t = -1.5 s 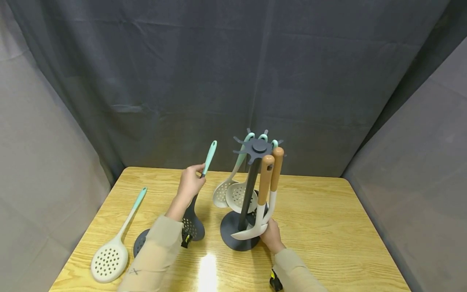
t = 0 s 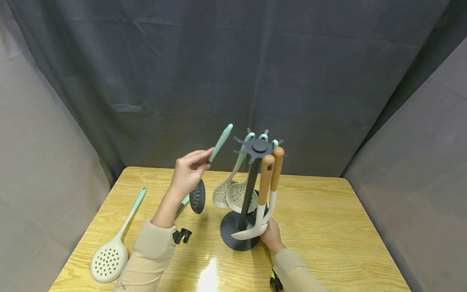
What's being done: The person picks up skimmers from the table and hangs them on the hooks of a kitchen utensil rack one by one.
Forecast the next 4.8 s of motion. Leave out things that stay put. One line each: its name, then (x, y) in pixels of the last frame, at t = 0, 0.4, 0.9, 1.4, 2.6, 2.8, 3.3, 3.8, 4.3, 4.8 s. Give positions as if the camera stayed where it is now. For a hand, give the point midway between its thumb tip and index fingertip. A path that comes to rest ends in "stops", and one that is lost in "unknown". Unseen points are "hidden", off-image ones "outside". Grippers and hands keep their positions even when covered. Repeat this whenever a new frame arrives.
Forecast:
dark gray skimmer with mint handle: (208, 166) (209, 168) (211, 170) (215, 172) (219, 176) stops
left hand: (219, 157) (221, 159) (223, 161) (227, 164) (231, 168) (232, 169) (231, 170) (231, 167) (216, 156) (207, 168)

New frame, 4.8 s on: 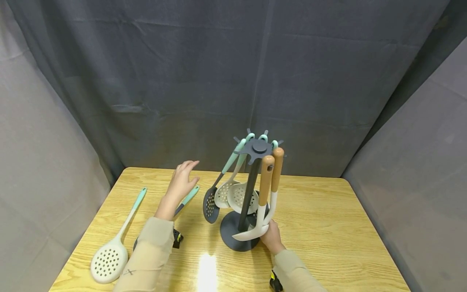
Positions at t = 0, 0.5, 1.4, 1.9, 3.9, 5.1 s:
dark gray skimmer with mint handle: (178, 211) (178, 211) (179, 210) (179, 210) (184, 187) (191, 172)
left hand: (207, 168) (198, 188) (196, 198) (194, 199) (198, 176) (206, 162)

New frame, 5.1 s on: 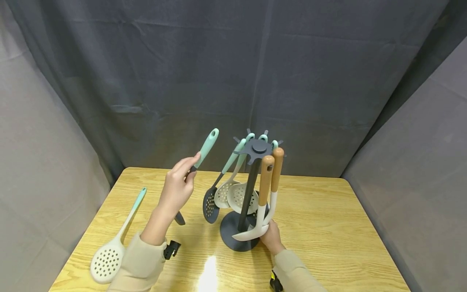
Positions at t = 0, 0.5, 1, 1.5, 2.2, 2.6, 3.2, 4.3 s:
dark gray skimmer with mint handle: (191, 172) (196, 177) (203, 184) (207, 188) (213, 190) (217, 191) (221, 191) (223, 192)
left hand: (206, 162) (211, 169) (217, 176) (220, 180) (227, 183) (230, 182) (233, 182) (235, 183)

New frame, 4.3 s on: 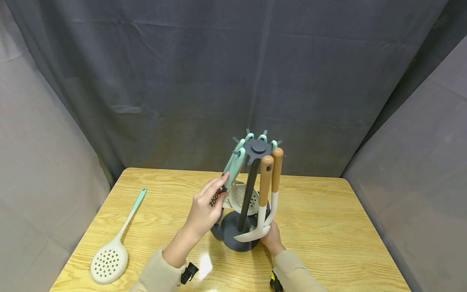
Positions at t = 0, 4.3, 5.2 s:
white skimmer with mint handle: (122, 231) (132, 219) (155, 192)
left hand: (235, 183) (152, 203) (170, 178)

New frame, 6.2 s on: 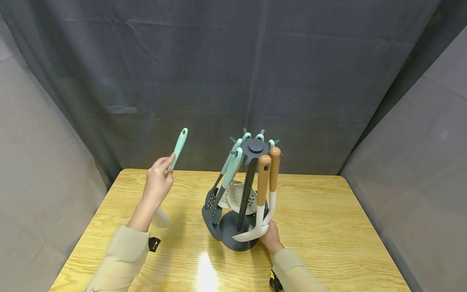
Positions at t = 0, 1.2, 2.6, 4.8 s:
white skimmer with mint handle: (167, 177) (188, 197) (220, 207) hidden
left hand: (181, 161) (203, 183) (231, 197) unknown

